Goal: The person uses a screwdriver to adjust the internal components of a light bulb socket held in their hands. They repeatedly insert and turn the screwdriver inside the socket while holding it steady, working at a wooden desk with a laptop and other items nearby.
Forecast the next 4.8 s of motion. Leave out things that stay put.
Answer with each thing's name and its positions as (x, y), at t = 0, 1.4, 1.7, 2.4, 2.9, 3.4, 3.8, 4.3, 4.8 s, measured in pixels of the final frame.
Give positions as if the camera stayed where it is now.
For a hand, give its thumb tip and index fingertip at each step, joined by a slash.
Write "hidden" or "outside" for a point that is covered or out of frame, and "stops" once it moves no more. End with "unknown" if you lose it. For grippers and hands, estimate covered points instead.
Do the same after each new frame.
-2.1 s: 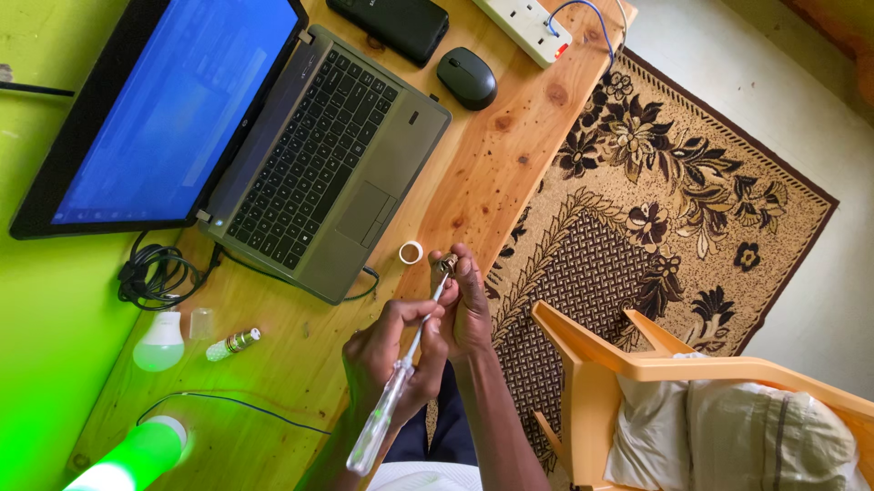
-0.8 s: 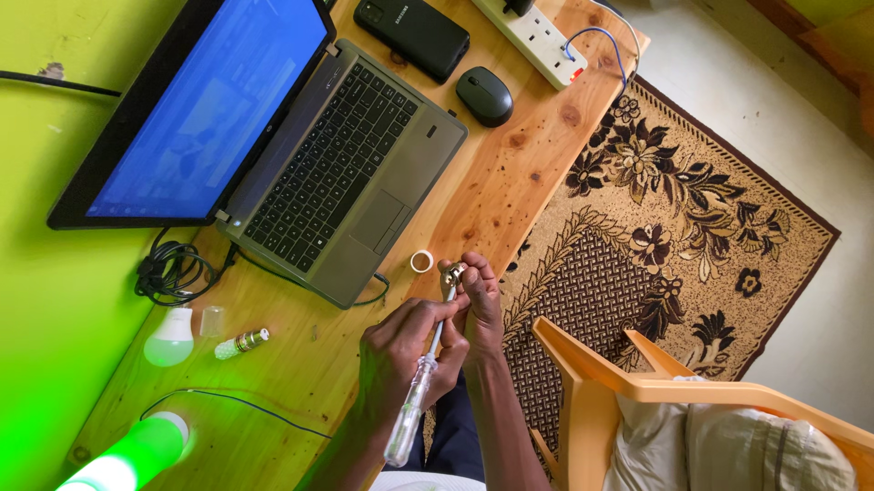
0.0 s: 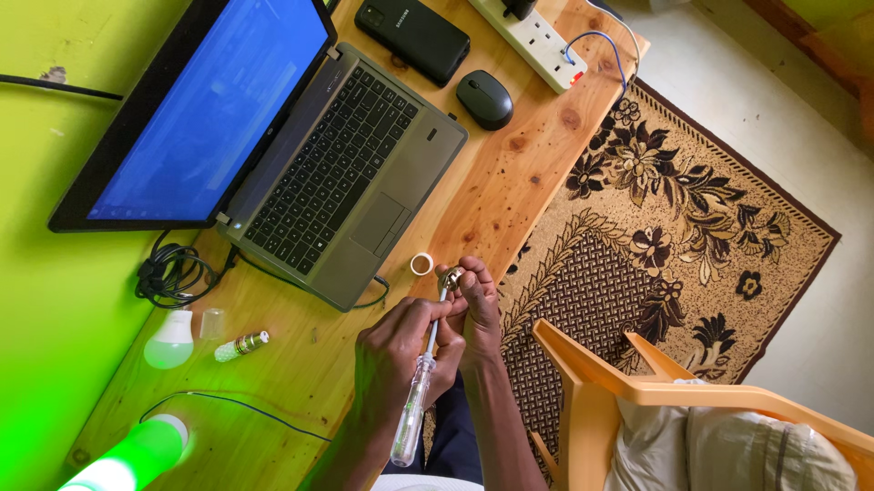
clear-handled tester screwdriver: (423, 371) (424, 379) (429, 379) (435, 377) (449, 381) (422, 377) stops
left hand: (444, 323)/(447, 306) (445, 326)/(450, 308) (448, 329)/(455, 308) (449, 333)/(458, 308) (457, 340)/(461, 318) (439, 337)/(452, 315) (447, 344)/(460, 319) stops

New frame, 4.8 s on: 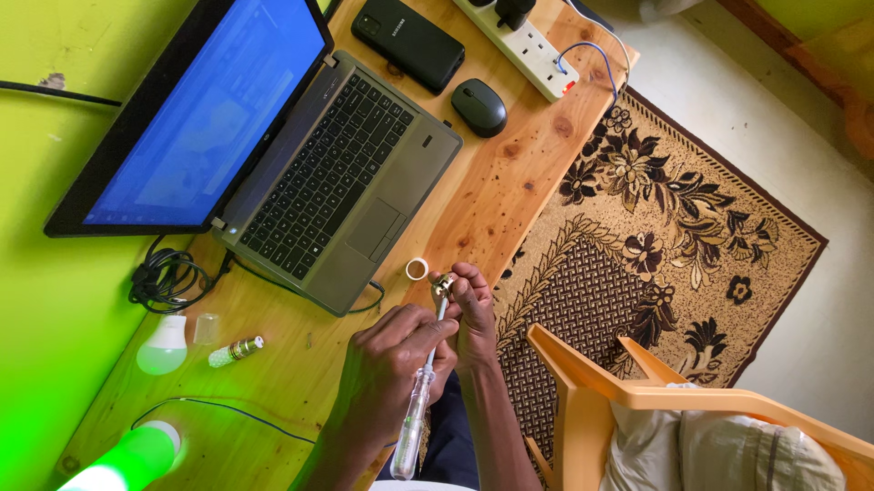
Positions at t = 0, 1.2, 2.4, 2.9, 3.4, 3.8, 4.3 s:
clear-handled tester screwdriver: (423, 382) (355, 310) (349, 311) (352, 315) (358, 349) (362, 352) (368, 352)
left hand: (442, 346)/(450, 325) (406, 311)/(422, 308) (396, 323)/(417, 318) (397, 323)/(417, 319) (407, 331)/(422, 325) stops

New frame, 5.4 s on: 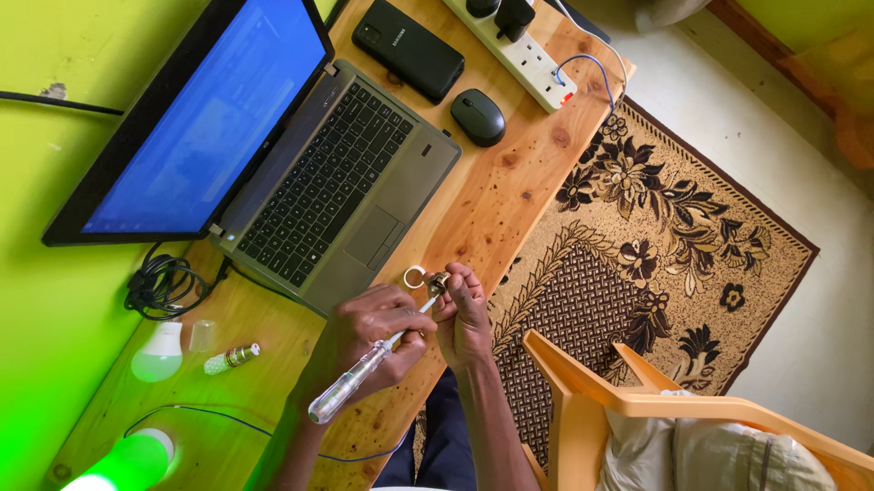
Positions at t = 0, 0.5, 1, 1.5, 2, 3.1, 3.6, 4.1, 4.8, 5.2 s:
clear-handled tester screwdriver: (371, 359) (374, 358) (374, 364) (379, 365) (380, 368) (378, 364) (339, 292) (339, 299) (338, 307) (375, 368)
small metal bulb socket: (438, 284) (440, 283) (442, 283) (439, 283) (440, 284) (437, 283) (433, 289) (434, 288) (438, 283) (472, 276)
left hand: (414, 334)/(423, 328) (413, 330)/(429, 318) (411, 334)/(428, 319) (409, 333)/(424, 320) (413, 331)/(426, 323) (413, 330)/(424, 322) (392, 307)/(406, 310) (392, 311)/(407, 314) (391, 313)/(406, 313) (424, 331)/(442, 305)
right hand: (457, 278)/(452, 268) (462, 278)/(455, 268) (460, 278)/(456, 267) (456, 280)/(453, 268) (458, 279)/(454, 268) (456, 279)/(452, 270) (451, 282)/(446, 274) (453, 280)/(447, 271) (455, 279)/(454, 268) (491, 280)/(497, 267)

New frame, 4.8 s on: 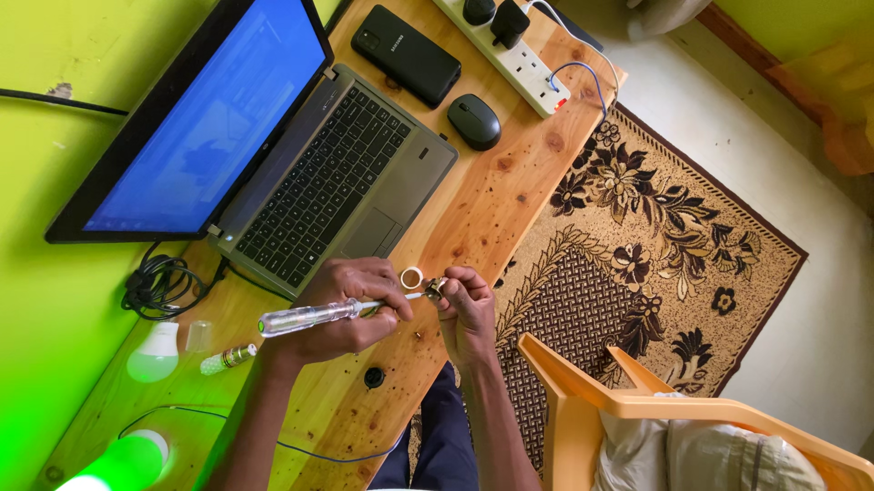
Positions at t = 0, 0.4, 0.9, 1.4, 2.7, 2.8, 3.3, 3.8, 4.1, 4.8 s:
clear-handled tester screwdriver: (339, 311) (377, 370) (395, 386) (380, 398) (393, 401) (394, 401) (391, 392) (385, 388) (371, 372) (353, 331)
small metal bulb socket: (436, 288) (469, 281) (474, 285) (475, 286) (473, 283) (474, 283) (472, 283) (468, 283) (462, 285) (457, 286)
left hand: (391, 316)/(406, 317) (424, 334)/(442, 308) (428, 351)/(431, 327) (413, 355)/(414, 331) (417, 358)/(418, 333) (418, 360)/(419, 332) (413, 352)/(417, 328) (411, 344)/(414, 321) (406, 341)/(412, 320) (397, 324)/(405, 309)
right hand: (453, 283)/(451, 273) (488, 284)/(494, 272) (494, 289)/(497, 273) (493, 288)/(496, 275) (492, 286)/(489, 271) (494, 285)/(489, 269) (492, 283)/(488, 268) (488, 283)/(485, 269) (482, 286)/(481, 270) (477, 283)/(477, 270)

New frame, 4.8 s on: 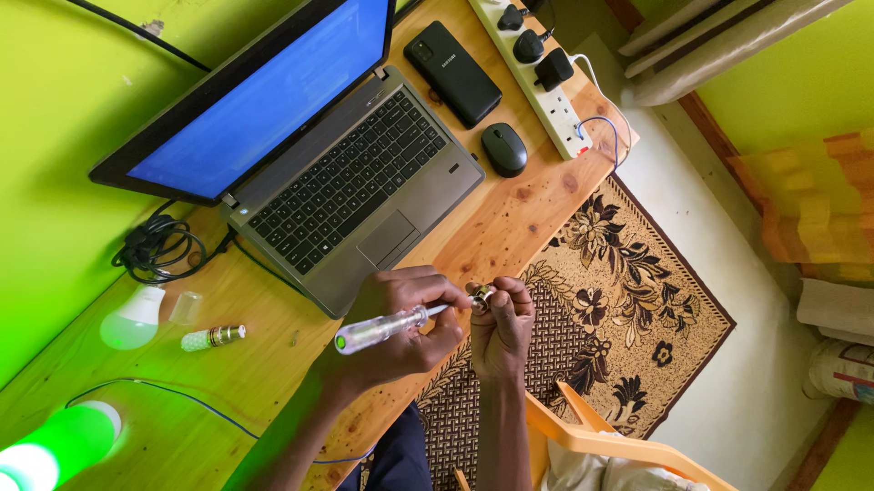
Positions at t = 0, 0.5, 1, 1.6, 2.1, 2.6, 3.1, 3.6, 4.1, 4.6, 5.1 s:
clear-handled tester screwdriver: (403, 321) (407, 326) (401, 337) (401, 335) (392, 332) (388, 327) (384, 332) (383, 351) (402, 364) (397, 366) (431, 337)
small metal bulb socket: (482, 295) (484, 295) (485, 296) (483, 295) (481, 295) (480, 297) (480, 298) (481, 299) (476, 298) (474, 298) (452, 313)
left hand: (451, 321)/(459, 308) (450, 324)/(460, 309) (449, 329)/(463, 312) (452, 325)/(463, 313) (447, 326)/(459, 317) (447, 323)/(458, 318) (443, 327)/(454, 322) (440, 333)/(452, 321) (445, 343)/(458, 330) (449, 338)/(457, 329) (463, 345)/(459, 300)
right hand: (503, 295)/(503, 283) (506, 295)/(503, 281) (509, 293)/(502, 281) (505, 294)/(501, 281) (505, 296)/(499, 282) (503, 298)/(498, 284) (502, 298)/(497, 283) (505, 298)/(498, 276) (499, 299)/(491, 279) (497, 296)/(488, 278) (476, 312)/(464, 293)

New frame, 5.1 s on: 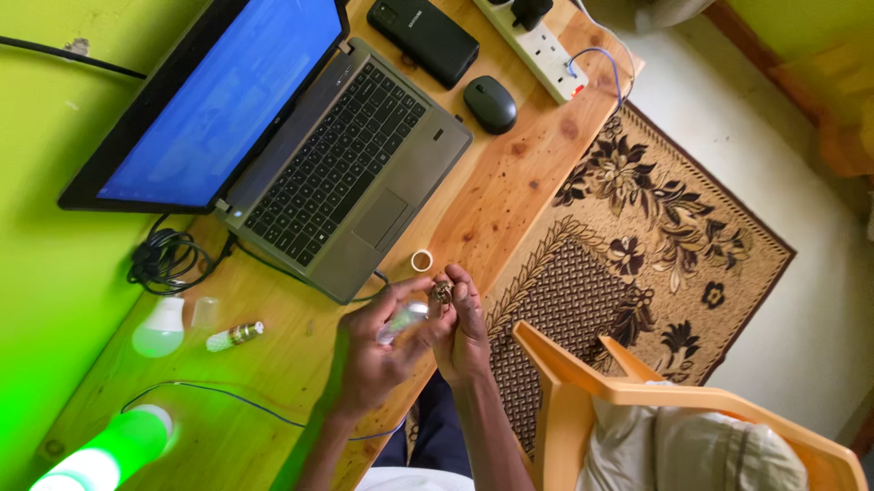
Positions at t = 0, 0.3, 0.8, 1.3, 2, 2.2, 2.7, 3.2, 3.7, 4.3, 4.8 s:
clear-handled tester screwdriver: (403, 321) (409, 328) (364, 364) (354, 377) (469, 272) (477, 266) (486, 260) (490, 258) (492, 257) stops
small metal bulb socket: (441, 292) (437, 306) (396, 330) (380, 351) hidden hidden hidden hidden hidden hidden hidden
small black round cap: hidden hidden hidden (393, 357) (483, 260) (485, 262) hidden hidden hidden hidden hidden
left hand: (438, 324)/(428, 280) (449, 322)/(437, 289) (403, 342)/(390, 312) (387, 363)/(377, 333) (482, 281)/(477, 258) (487, 273)/(487, 250) (485, 271)/(494, 246) (490, 268)/(500, 241) (483, 266)/(493, 241) stops
right hand: (464, 288)/(452, 270) (458, 303)/(441, 285) (446, 353)/(441, 340) (387, 373)/(402, 351) (476, 278)/(491, 243) (476, 283)/(500, 240) (478, 273)/(504, 246) (477, 274)/(502, 246) (474, 270)/(501, 248) (473, 267)/(500, 261) (475, 258)/(497, 259)

